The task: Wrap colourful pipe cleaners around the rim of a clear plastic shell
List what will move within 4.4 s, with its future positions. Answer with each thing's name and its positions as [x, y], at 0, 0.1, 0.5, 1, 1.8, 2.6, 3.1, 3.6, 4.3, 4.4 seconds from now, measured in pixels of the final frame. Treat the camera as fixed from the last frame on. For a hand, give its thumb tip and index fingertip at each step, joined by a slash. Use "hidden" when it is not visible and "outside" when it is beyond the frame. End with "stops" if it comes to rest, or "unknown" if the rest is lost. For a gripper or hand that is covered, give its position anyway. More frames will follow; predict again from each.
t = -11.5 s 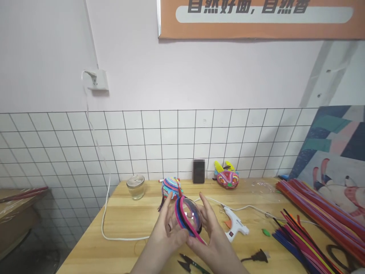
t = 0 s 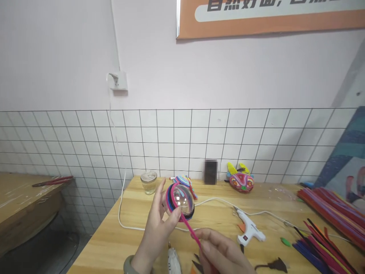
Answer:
clear plastic shell with coloured bands: [180, 202] [181, 202] [187, 209] [191, 213] [194, 218] [195, 223] stops
pink pipe cleaner: [189, 227] [190, 224] [191, 223] [194, 225] [195, 229] [195, 233] [195, 233] [197, 228] stops
left hand: [179, 201]/[165, 178] [180, 202]/[167, 179] [185, 204]/[172, 182] [185, 204]/[177, 184] [184, 206]/[182, 189] [186, 208]/[185, 190] [186, 208]/[190, 193] [195, 217]/[196, 199] [194, 218]/[201, 208] [189, 211]/[200, 206]

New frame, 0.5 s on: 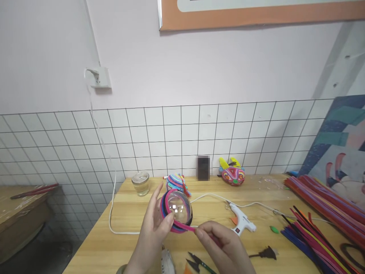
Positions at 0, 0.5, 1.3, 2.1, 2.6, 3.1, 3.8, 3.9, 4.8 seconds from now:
clear plastic shell with coloured bands: [176, 211] [181, 214] [185, 219] [186, 224] [187, 226] [188, 221] [187, 225] [188, 224] [184, 213]
pink pipe cleaner: [181, 225] [184, 226] [185, 230] [185, 234] [186, 235] [188, 229] [186, 232] [186, 230] [187, 222]
left hand: [173, 206]/[161, 184] [173, 207]/[166, 185] [173, 208]/[173, 189] [175, 210]/[176, 190] [175, 210]/[181, 193] [184, 219]/[187, 199] [182, 221]/[191, 208] [177, 213]/[190, 206] [186, 210]/[179, 196]
right hand: [196, 228]/[198, 246] [198, 226]/[200, 241] [198, 230]/[201, 243] [199, 234]/[205, 249] [198, 234]/[201, 225] [197, 228]/[192, 209] [194, 231]/[185, 214] [194, 230]/[185, 214] [197, 228]/[195, 210]

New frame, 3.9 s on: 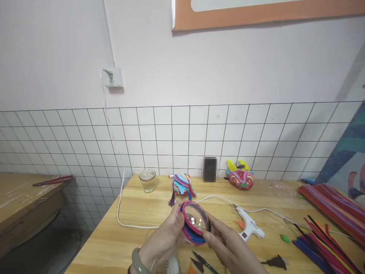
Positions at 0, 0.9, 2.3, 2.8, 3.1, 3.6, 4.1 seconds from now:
clear plastic shell with coloured bands: [194, 222] [190, 212] [189, 214] [191, 237] [201, 234] [204, 233] [206, 233]
pink pipe cleaner: [193, 228] [193, 221] [195, 242] [174, 246] [201, 236] [208, 231] [214, 233]
left hand: [184, 210]/[197, 206] [193, 208]/[186, 195] [186, 217]/[191, 202] [187, 254]/[188, 192] [210, 269]/[188, 190] [210, 257]/[189, 190] [206, 249]/[198, 196]
right hand: [201, 229]/[192, 213] [203, 227]/[201, 210] unknown

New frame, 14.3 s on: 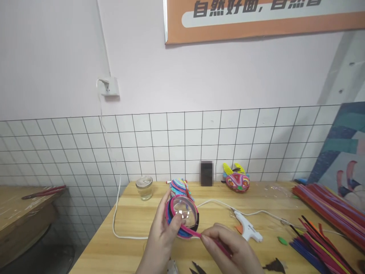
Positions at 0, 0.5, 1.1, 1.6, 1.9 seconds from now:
clear plastic shell with coloured bands: [182, 216] [189, 222] [191, 226] [190, 227] [190, 230]
pink pipe cleaner: [189, 231] [191, 234] [192, 236] [194, 236] [193, 239]
left hand: [178, 209]/[171, 188] [181, 212]/[174, 190] [182, 213]/[176, 190] [191, 227]/[178, 193] [190, 229]/[177, 199]

